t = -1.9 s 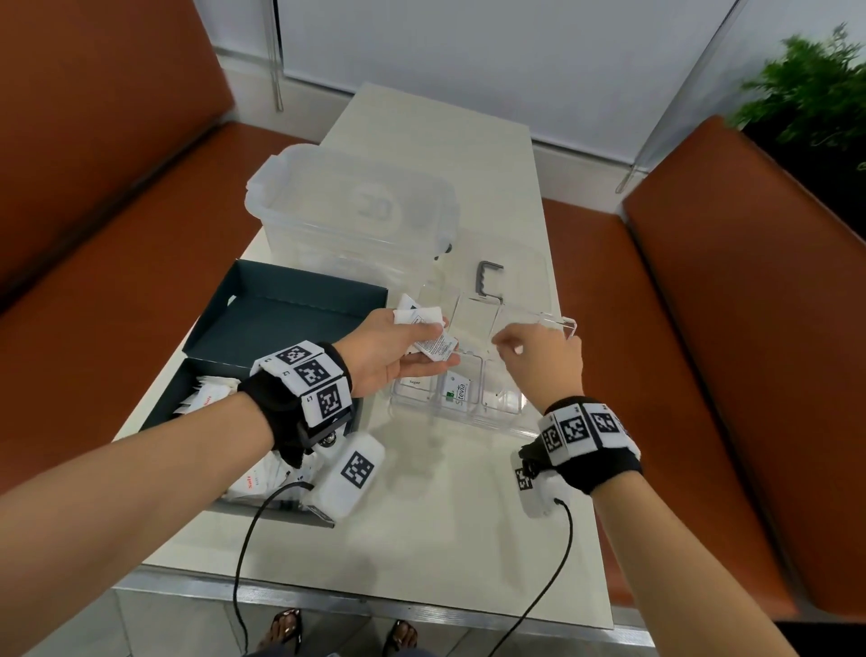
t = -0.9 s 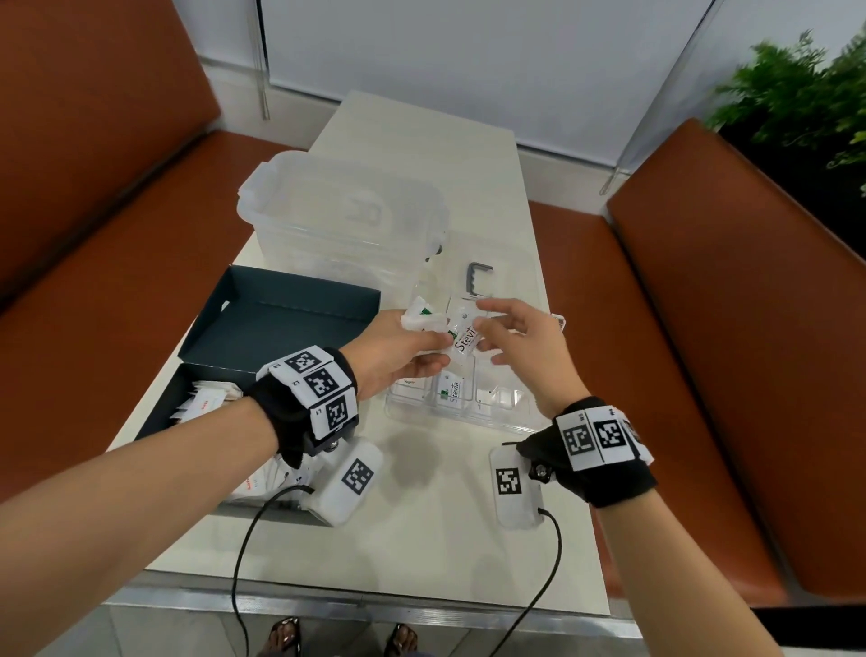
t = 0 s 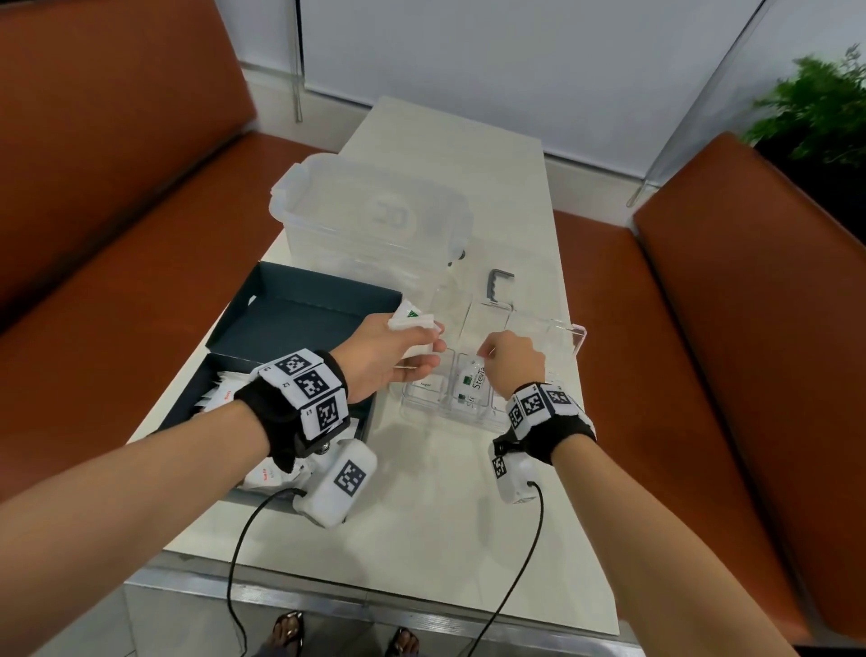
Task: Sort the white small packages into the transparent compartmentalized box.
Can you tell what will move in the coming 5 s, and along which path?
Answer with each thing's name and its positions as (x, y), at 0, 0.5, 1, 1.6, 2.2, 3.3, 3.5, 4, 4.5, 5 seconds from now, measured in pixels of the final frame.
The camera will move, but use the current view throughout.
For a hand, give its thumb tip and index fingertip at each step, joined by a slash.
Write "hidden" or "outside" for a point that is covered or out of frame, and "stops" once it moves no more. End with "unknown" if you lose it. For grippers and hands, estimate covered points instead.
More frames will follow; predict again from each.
bunch of white sachets: (413, 322) (419, 320) (415, 322) (456, 346) (462, 308) (380, 312) (375, 315) (370, 314) (388, 314) (468, 334)
white and green Stevia sachet: (472, 375) (468, 383) (468, 387) (471, 393) stops
white sachet with dark lettering: hidden hidden hidden hidden (506, 298) hidden hidden hidden hidden (431, 383)
left hand: (438, 332)/(442, 332) (447, 330)/(450, 330) (442, 326)/(445, 328) (469, 323)/(485, 336) (486, 300)/(484, 313) (390, 302)/(397, 312) (385, 305)/(392, 315) (379, 303)/(386, 314) (379, 305)/(402, 310) (477, 338)/(471, 312)
right hand: (497, 357)/(480, 354) (476, 381)/(472, 368) (469, 397)/(466, 369) (466, 324)/(472, 325) (527, 303)/(525, 300) (446, 359)/(440, 357) (444, 366)/(436, 362) (442, 381)/(432, 371) (433, 373)/(432, 369) (481, 317)/(477, 301)

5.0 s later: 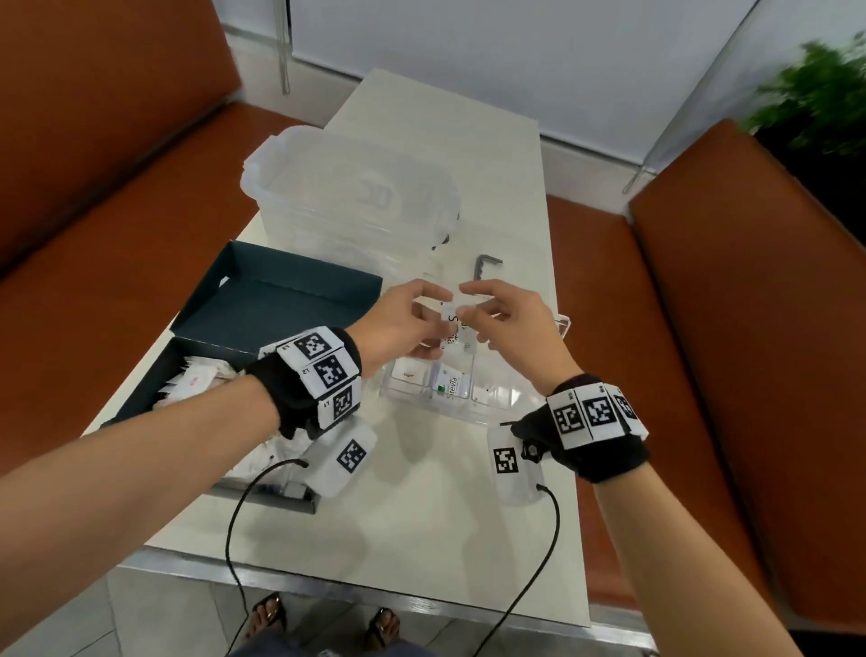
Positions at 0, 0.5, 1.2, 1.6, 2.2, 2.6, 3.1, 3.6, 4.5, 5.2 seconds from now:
bunch of white sachets: (448, 322) (475, 344) (447, 376) (447, 377) hidden hidden hidden hidden hidden hidden
small stack of white sachets: hidden hidden hidden hidden hidden hidden hidden hidden (196, 363) (354, 304)
left hand: (457, 328)/(452, 300) (452, 333)/(451, 332) (413, 368)/(411, 352) (413, 368)/(411, 354) (309, 312)/(317, 305) (178, 350)/(177, 318) (156, 367)/(178, 346) (158, 369)/(176, 347) (159, 362)/(168, 339) (358, 284)/(383, 291)
right hand: (461, 305)/(458, 288) (491, 332)/(486, 332) (451, 381)/(447, 356) (446, 385)/(449, 360) (366, 318)/(356, 313) (236, 388)/(255, 384) (192, 392)/(209, 395) (190, 409)/(191, 372) (214, 366)/(220, 369) (347, 308)/(366, 290)

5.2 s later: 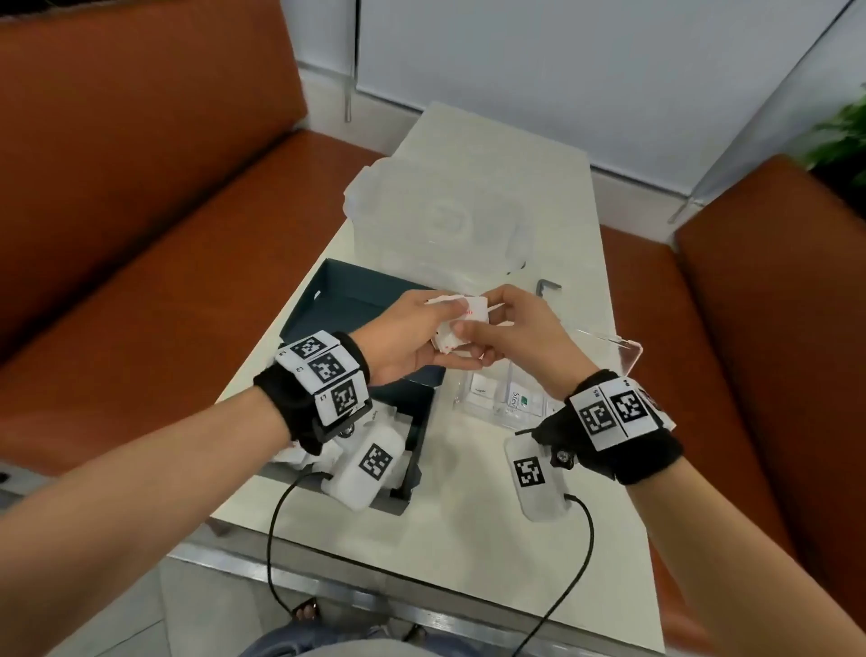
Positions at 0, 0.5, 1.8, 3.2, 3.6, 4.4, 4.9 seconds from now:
small stack of white sachets: (459, 322) (514, 318) (532, 369) (509, 350) (510, 353) (520, 356) (523, 336)
white sachet with red lettering: hidden hidden hidden hidden hidden (542, 360) (568, 347)
left hand: (466, 304)/(484, 311) (547, 331)/(543, 328) (557, 351)/(555, 356) (536, 352)/(532, 348) (538, 356)/(534, 352) (537, 362)/(535, 354) (550, 342)/(541, 340)
right hand: (455, 326)/(470, 310) (576, 328)/(580, 325) (600, 427)/(583, 419) (565, 396)/(550, 391) (555, 410)/(544, 396) (565, 347)/(554, 334) (586, 337)/(581, 329)

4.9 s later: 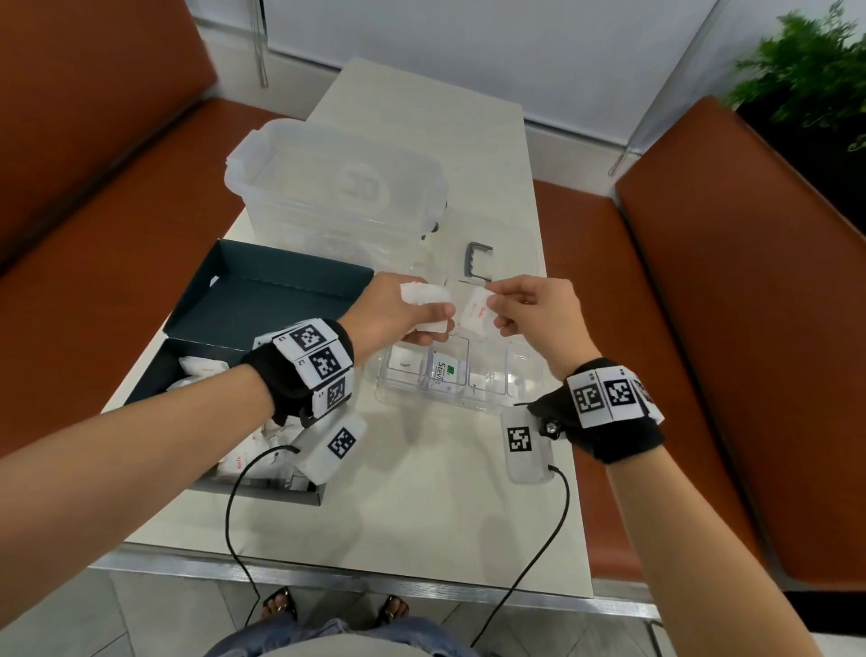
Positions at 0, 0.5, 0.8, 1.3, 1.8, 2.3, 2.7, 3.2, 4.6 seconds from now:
small stack of white sachets: (426, 303) (461, 316) (457, 317) (452, 327) (454, 333) (446, 327) (439, 326) (451, 322) (444, 331)
white sachet with red lettering: hidden hidden hidden hidden (491, 337) (479, 327) (477, 342) (508, 341) hidden
left hand: (453, 307)/(447, 306) (484, 322)/(477, 321) (480, 322)/(472, 320) (469, 331)/(472, 329) (483, 349)/(492, 332) (471, 344)/(481, 328) (473, 348)/(470, 336) (472, 342)/(478, 342) (455, 269)/(481, 323)
right hand: (493, 298)/(489, 290) (531, 365)/(512, 365) (520, 375)/(507, 368) (521, 369)/(511, 362) (487, 323)/(482, 312) (496, 306)/(487, 294) (479, 327)/(478, 310) (506, 324)/(512, 317) (454, 318)/(456, 288)

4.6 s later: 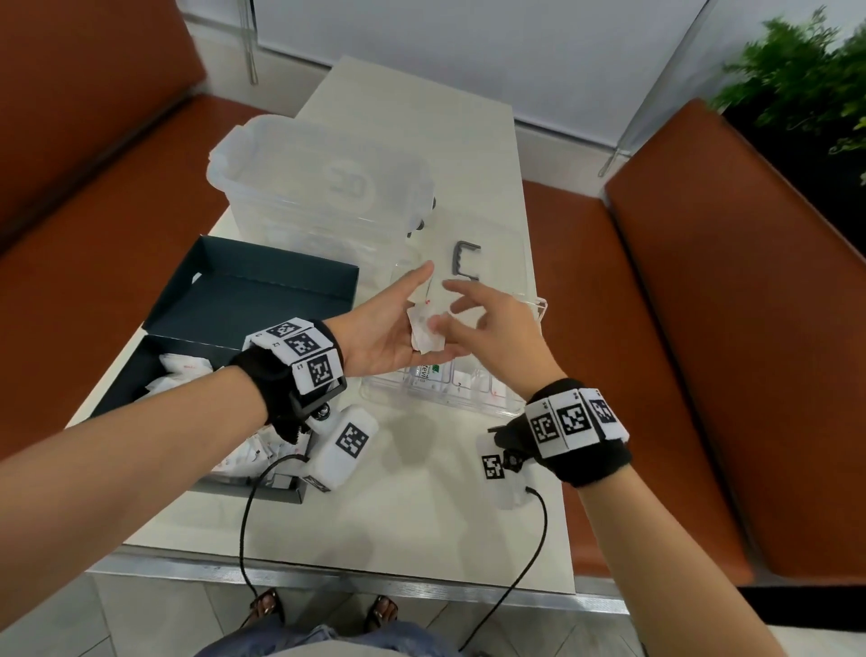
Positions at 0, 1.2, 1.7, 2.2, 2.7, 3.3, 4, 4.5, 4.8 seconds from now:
small stack of white sachets: (426, 328) (432, 330) (432, 330) (421, 328) (439, 309) (524, 338) hidden hidden hidden
white sachet with red lettering: hidden (478, 326) (507, 382) (497, 388) (501, 390) (501, 390) hidden hidden hidden
left hand: (437, 266)/(464, 320) (444, 302)/(457, 326) (443, 301)/(458, 326) (434, 300)/(449, 326) (446, 335)/(456, 307) (478, 365)/(480, 361) (412, 373)/(421, 372) (412, 376)/(423, 373) (421, 362)/(425, 350)
right hand: (436, 314)/(439, 285) (489, 321)/(486, 312) (500, 372)/(501, 371) (505, 379)/(493, 368) (507, 324)/(496, 319) (537, 329)/(528, 326) (504, 379)/(496, 373) (494, 383)/(495, 377) (491, 321)/(484, 319)

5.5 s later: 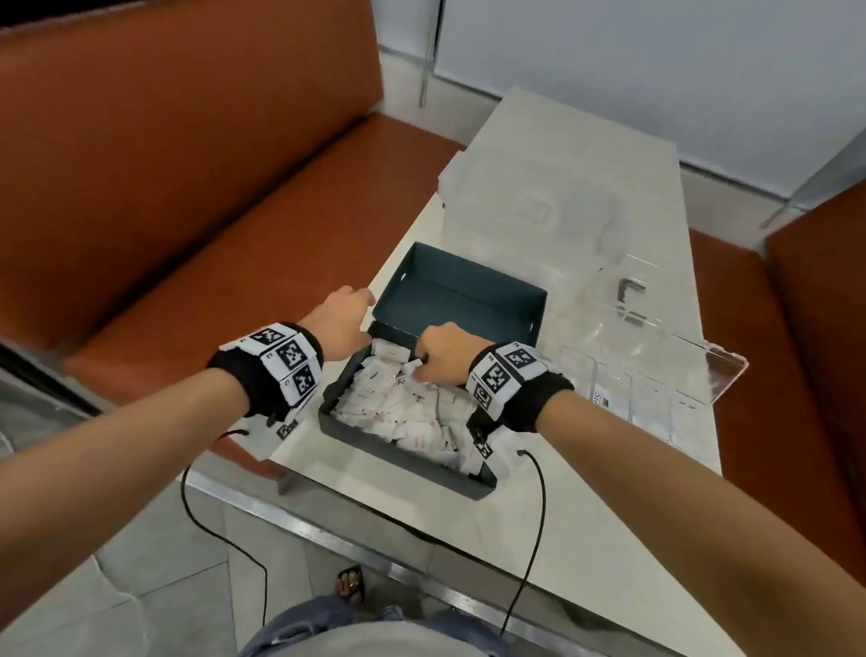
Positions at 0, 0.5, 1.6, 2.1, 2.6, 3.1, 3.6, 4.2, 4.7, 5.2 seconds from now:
handful of white sachets: hidden hidden hidden (389, 368) (453, 328) (472, 309) (542, 325) (597, 344) (601, 348) (605, 348)
left hand: (369, 335)/(372, 303) (363, 338)/(370, 323) (362, 339)/(371, 324) (362, 340)/(368, 321) (406, 271)/(409, 291) (482, 256)/(516, 284) (554, 313)/(565, 301) (617, 338)/(618, 324) (629, 344)/(627, 326) (629, 348)/(624, 328)
right hand: (415, 370)/(438, 371) (370, 371)/(383, 375) (368, 376)/(375, 368) (395, 365)/(393, 345) (464, 317)/(465, 300) (482, 294)/(481, 279) (577, 321)/(574, 307) (648, 349)/(644, 347) (645, 354)/(644, 349) (648, 361)/(643, 362)

